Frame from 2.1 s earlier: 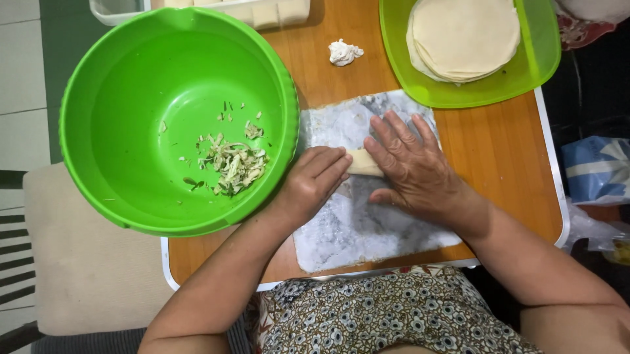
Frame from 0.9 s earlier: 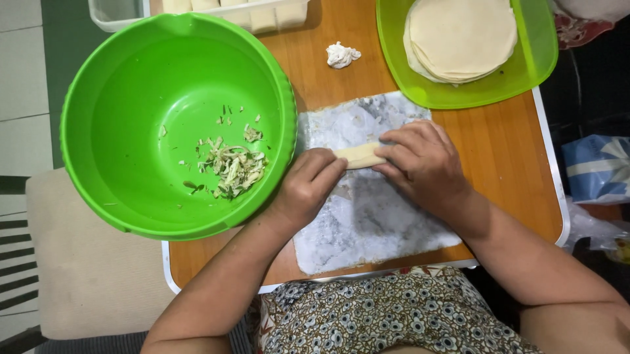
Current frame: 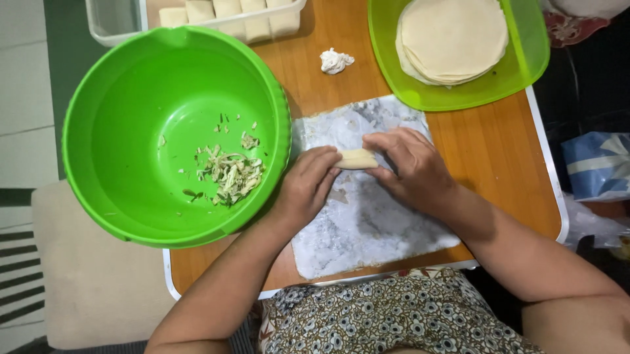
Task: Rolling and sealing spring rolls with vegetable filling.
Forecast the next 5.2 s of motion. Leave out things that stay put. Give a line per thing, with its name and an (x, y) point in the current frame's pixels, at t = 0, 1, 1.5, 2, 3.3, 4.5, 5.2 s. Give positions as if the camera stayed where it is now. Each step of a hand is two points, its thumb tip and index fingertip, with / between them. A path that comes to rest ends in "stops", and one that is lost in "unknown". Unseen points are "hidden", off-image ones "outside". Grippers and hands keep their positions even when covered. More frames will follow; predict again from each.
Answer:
pale spring roll: (355, 159) (366, 189) (366, 188) (366, 185) (342, 172) (309, 12) outside
large green plastic bowl: (176, 137) (176, 137) (176, 137) (176, 137) (176, 137) (185, 153) (195, 132)
left hand: (337, 171)/(337, 155) (360, 203)/(362, 178) (359, 206)/(361, 182) (361, 201)/(352, 153) (336, 167)/(352, 156) (323, 143)/(350, 122) (352, 137)/(373, 123)
right hand: (366, 174)/(371, 139) (377, 195)/(390, 169) (377, 204)/(382, 147) (377, 196)/(383, 133) (363, 204)/(368, 182) (330, 8)/outside outside

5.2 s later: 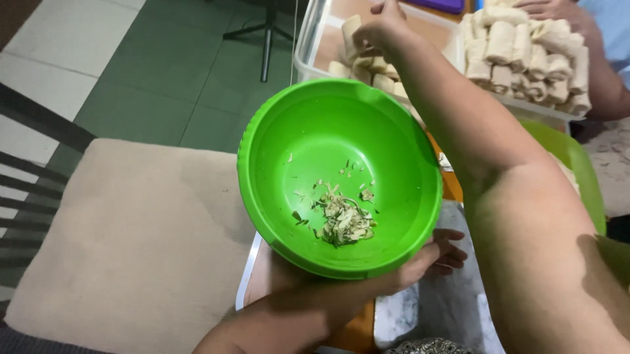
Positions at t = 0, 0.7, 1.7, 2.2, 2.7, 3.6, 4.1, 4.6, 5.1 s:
pale spring roll: (353, 37) (346, 47) (347, 55) (353, 45) stops
large green plastic bowl: (340, 179) (338, 179) (343, 179) (345, 178) (340, 169) (366, 189) stops
left hand: (443, 241)/(460, 236) (442, 234)/(461, 235) (445, 233)/(465, 238) (440, 234)/(462, 234) (428, 228)/(447, 231) (529, 276)/(544, 267) (546, 221)/(557, 215) (550, 224)/(558, 218) (546, 219)/(547, 218)
right hand: (358, 39)/(375, 7) (349, 42)/(358, 32) (348, 42)/(352, 38) (352, 43)/(350, 35) unknown

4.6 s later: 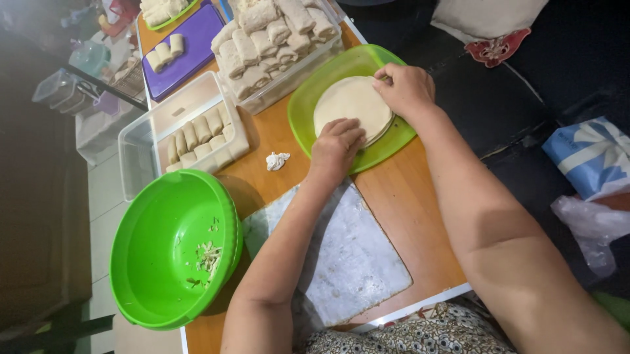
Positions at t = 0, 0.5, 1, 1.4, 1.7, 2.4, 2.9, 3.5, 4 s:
round spring roll wrapper: (352, 109) (352, 109) (352, 109) (343, 112) (348, 112) (351, 107) (349, 102) (344, 83) (333, 72)
left hand: (362, 140)/(361, 131) (355, 139)/(353, 138) (350, 135)/(349, 132) (351, 130)/(348, 125) (351, 140)/(343, 130) (342, 119)/(339, 105) (340, 119)/(332, 111) (329, 80)/(325, 72) (311, 65)/(308, 55)
right hand: (373, 84)/(378, 78) (365, 84)/(368, 68) (373, 116)/(369, 104) (368, 136)/(367, 125) (365, 130)/(366, 120) (357, 126)/(358, 112) (355, 116)/(354, 102) (354, 88)/(356, 79) (347, 66)/(342, 56)

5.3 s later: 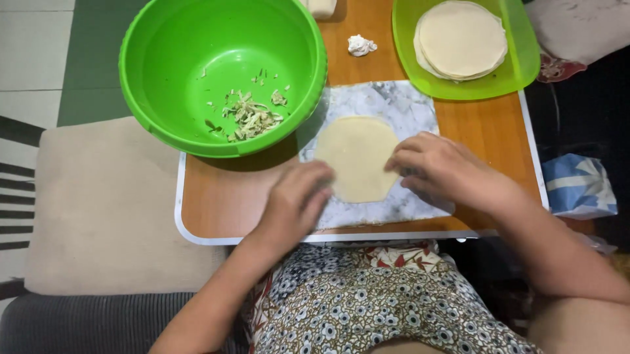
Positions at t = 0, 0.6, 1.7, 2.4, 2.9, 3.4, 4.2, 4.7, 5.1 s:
round spring roll wrapper: (357, 158) (350, 148) (383, 165) (369, 146) (369, 147) (370, 147) (372, 143) (371, 144) (374, 148)
left hand: (327, 192)/(326, 172) (367, 185)/(363, 170) (356, 173)/(360, 153) (352, 204)/(359, 185) (364, 199)/(360, 178) (369, 181)/(359, 174) (369, 173)/(364, 174) (368, 182)/(363, 180) (372, 216)/(373, 180)
right hand: (404, 183)/(394, 168) (374, 157)/(373, 150) (403, 160)/(393, 153) (395, 193)/(386, 170) (374, 185)/(376, 177) (378, 191)/(379, 164) (380, 187)/(385, 167) (388, 183)/(390, 174) (408, 161)/(407, 157)

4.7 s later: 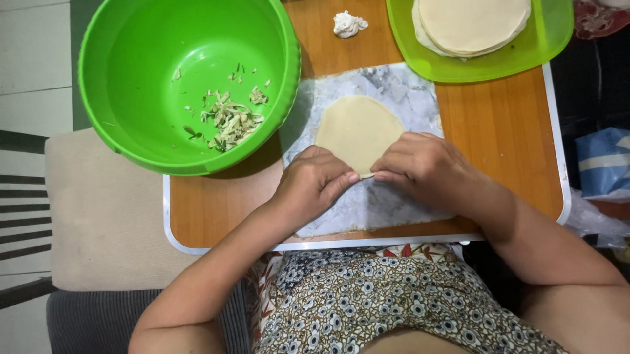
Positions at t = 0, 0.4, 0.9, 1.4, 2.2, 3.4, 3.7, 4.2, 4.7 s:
round spring roll wrapper: (358, 138) (361, 143) (369, 156) (368, 155) (363, 155) (352, 159) (353, 158) (360, 154) (357, 149)
left hand: (356, 180)/(352, 176) (360, 217)/(360, 178) (389, 117)/(395, 107) (392, 117)/(397, 106) (388, 108)/(388, 103) (319, 167)/(309, 154) (322, 160)/(302, 137) (327, 155)/(321, 150) (303, 152)/(298, 132)
right hand: (377, 181)/(379, 171) (400, 156)/(399, 150) (402, 136)/(408, 128) (406, 132)/(409, 116) (402, 144)/(401, 119) (316, 137)/(303, 132) (332, 140)/(325, 139) (342, 140)/(327, 129) (336, 110)/(312, 107)

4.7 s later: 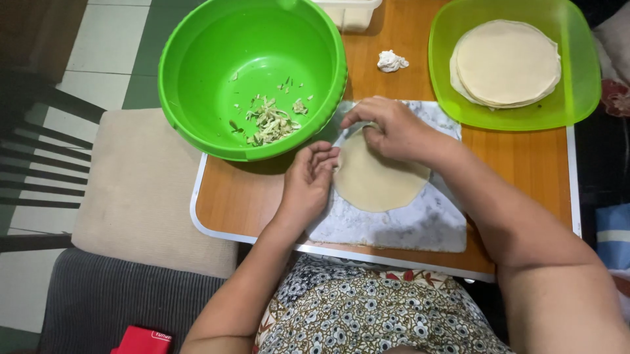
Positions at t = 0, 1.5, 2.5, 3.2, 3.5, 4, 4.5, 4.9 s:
large green plastic bowl: (253, 73) (259, 85) (278, 80) stops
shredded vegetable filling: (271, 123) (271, 123) (286, 134) (292, 125) (297, 133) (294, 141) (304, 132) (297, 133)
left hand: (331, 164)/(329, 146) (319, 125)/(368, 117) (354, 136)/(381, 135) (363, 137)/(386, 137) (363, 137)/(389, 140) (368, 135)/(392, 143) (357, 133)/(386, 134) (359, 133)/(385, 135)
right hand: (368, 130)/(348, 124) (240, 112)/(240, 104) (298, 129)/(286, 135) (277, 90)/(269, 97) (288, 117)/(276, 128) (281, 139)/(286, 139) (315, 121)/(299, 126) (305, 141)/(297, 114)

